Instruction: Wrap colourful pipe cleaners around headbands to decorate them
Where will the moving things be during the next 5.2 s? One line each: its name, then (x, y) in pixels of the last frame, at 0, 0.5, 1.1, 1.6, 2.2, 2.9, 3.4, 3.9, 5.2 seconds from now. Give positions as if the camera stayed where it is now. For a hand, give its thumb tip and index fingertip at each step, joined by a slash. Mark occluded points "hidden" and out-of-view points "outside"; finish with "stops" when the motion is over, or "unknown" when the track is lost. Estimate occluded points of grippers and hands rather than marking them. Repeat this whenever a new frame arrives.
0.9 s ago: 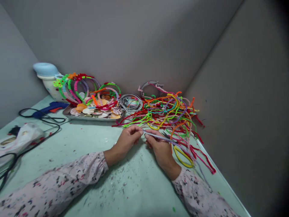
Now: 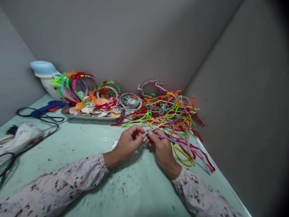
purple pipe cleaner: (183, 144) (182, 143) (181, 143) (183, 141) (183, 141) (182, 138) (194, 139) (190, 139) (173, 167)
thin silver headband: (153, 129) (153, 129) (153, 128) (151, 130) (149, 132) (151, 128) (151, 128) (154, 127) (145, 132)
right hand: (151, 132)/(148, 134) (151, 132)/(149, 133) (150, 131)/(149, 134) (151, 130)/(148, 135) (148, 131)/(148, 137) (152, 129)/(150, 134) (150, 129)/(149, 135) (151, 128)/(149, 132) (152, 133)/(147, 127)

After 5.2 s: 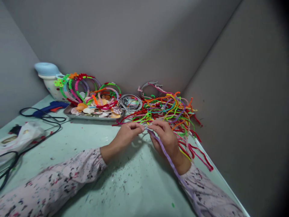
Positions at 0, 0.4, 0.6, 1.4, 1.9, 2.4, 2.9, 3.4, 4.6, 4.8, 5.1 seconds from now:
purple pipe cleaner: (172, 165) (171, 167) (171, 166) (178, 164) (187, 158) (193, 152) (191, 157) (192, 155) (201, 131) (201, 121) (197, 118)
left hand: (145, 129)/(144, 131) (147, 129)/(147, 131) (147, 130)/(148, 130) (145, 129)/(149, 127) (145, 130)/(150, 128) (143, 132)/(150, 128) (144, 131)/(148, 126) (145, 131)/(150, 128) (144, 133)/(150, 131) stops
right hand: (152, 132)/(148, 127) (151, 135)/(146, 129) (151, 136)/(146, 130) (150, 136)/(148, 131) (151, 135)/(148, 132) stops

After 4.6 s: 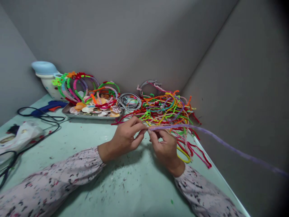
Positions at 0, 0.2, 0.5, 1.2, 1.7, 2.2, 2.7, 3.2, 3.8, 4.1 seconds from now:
purple pipe cleaner: (199, 129) (200, 119) (196, 116) (190, 110) (178, 105) (164, 100) (157, 105) (168, 116) (162, 121) (162, 122)
thin silver headband: hidden hidden hidden hidden (148, 131) (148, 132) (150, 135) (153, 143) (154, 147) (153, 144)
left hand: (143, 132)/(149, 129) (143, 131)/(148, 128) (143, 131)/(148, 130) (144, 132)/(146, 133) (144, 131)/(146, 133) (145, 132)/(146, 134) (146, 134)/(147, 137) (147, 137)/(149, 140) stops
right hand: (151, 132)/(149, 132) (150, 131)/(149, 133) (149, 130)/(149, 132) (148, 130)/(149, 134) (150, 130)/(151, 135) (150, 130)/(149, 134) (149, 132)/(151, 136) (150, 138)/(150, 139) (148, 139)/(149, 140) (147, 136)/(147, 139)

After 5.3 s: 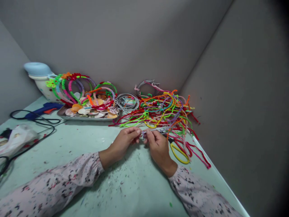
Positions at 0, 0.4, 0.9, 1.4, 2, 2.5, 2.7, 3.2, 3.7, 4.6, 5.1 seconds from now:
purple pipe cleaner: (172, 126) (172, 126) (171, 126) (156, 122) (149, 109) (138, 165) (140, 173) (143, 177) (152, 177) (175, 160) (189, 151)
thin silver headband: (154, 129) (154, 129) (152, 129) (147, 116) (146, 104) (145, 115) (148, 130) (143, 131) (144, 131) (144, 138) (151, 135)
left hand: (142, 131)/(143, 134) (143, 132)/(143, 138) (144, 133)/(143, 136) (136, 124)/(133, 130) (132, 116)/(130, 120) (136, 121)/(134, 125) (140, 126)/(136, 131) (143, 134)/(140, 139) (145, 133)/(142, 137) (145, 132)/(143, 136) (145, 135)/(145, 138)
right hand: (148, 131)/(146, 138) (148, 132)/(145, 139) (146, 133)/(142, 135) (143, 139)/(142, 133) (140, 143)/(137, 136) (148, 153)/(134, 145) (159, 137)/(150, 131) (148, 138)/(141, 135) (148, 138)/(145, 135) (150, 136)/(145, 133) (150, 135)/(148, 137)

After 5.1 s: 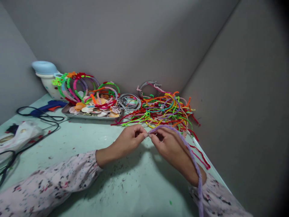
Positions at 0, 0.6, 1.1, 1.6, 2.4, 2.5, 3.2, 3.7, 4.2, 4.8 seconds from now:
purple pipe cleaner: (190, 151) (187, 142) (187, 142) (184, 148) (174, 152) (170, 158) (168, 160) (173, 155) (168, 158) (166, 159)
thin silver headband: (153, 134) (114, 142) (146, 136) (144, 136) (144, 139) (144, 139) (143, 138) (144, 132) (144, 133) hidden
left hand: (147, 134)/(147, 138) (146, 139)/(146, 140) (145, 137)/(145, 139) (142, 136)/(143, 135) (141, 135)/(143, 135) (141, 135)/(143, 136) (141, 136)/(141, 137) (142, 133)/(144, 131) (141, 134)/(145, 134) (142, 134)/(145, 134)
right hand: (152, 134)/(150, 137) (150, 136)/(150, 140) (148, 135)/(147, 139) (149, 136)/(145, 139) (147, 137)/(142, 136) (147, 138)/(142, 137) (145, 137)/(141, 137) (148, 133)/(146, 140) (147, 135)/(146, 138) (147, 134)/(144, 133)

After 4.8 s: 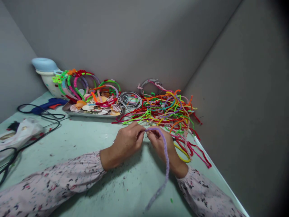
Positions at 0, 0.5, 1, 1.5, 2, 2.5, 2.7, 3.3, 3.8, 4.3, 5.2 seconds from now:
purple pipe cleaner: (167, 157) (170, 156) (172, 155) (178, 153) (181, 151) (181, 146) (179, 139) (177, 132) (177, 131) (174, 129) (174, 129)
left hand: (143, 133)/(146, 132) (143, 132)/(147, 131) (143, 131)/(147, 130) (144, 131)/(148, 129) (144, 131)/(149, 130) (144, 129)/(145, 132) (143, 128)/(143, 131) (141, 130)/(139, 133) (143, 129)/(141, 133) (142, 129)/(143, 132) (142, 129)/(143, 132)
right hand: (148, 132)/(146, 132) (148, 132)/(146, 132) (149, 131)/(146, 132) (149, 131)/(147, 133) (149, 131)/(149, 136) (148, 132)/(146, 133) (146, 133)/(146, 132) (148, 136)/(143, 131) (149, 135)/(145, 130) stops

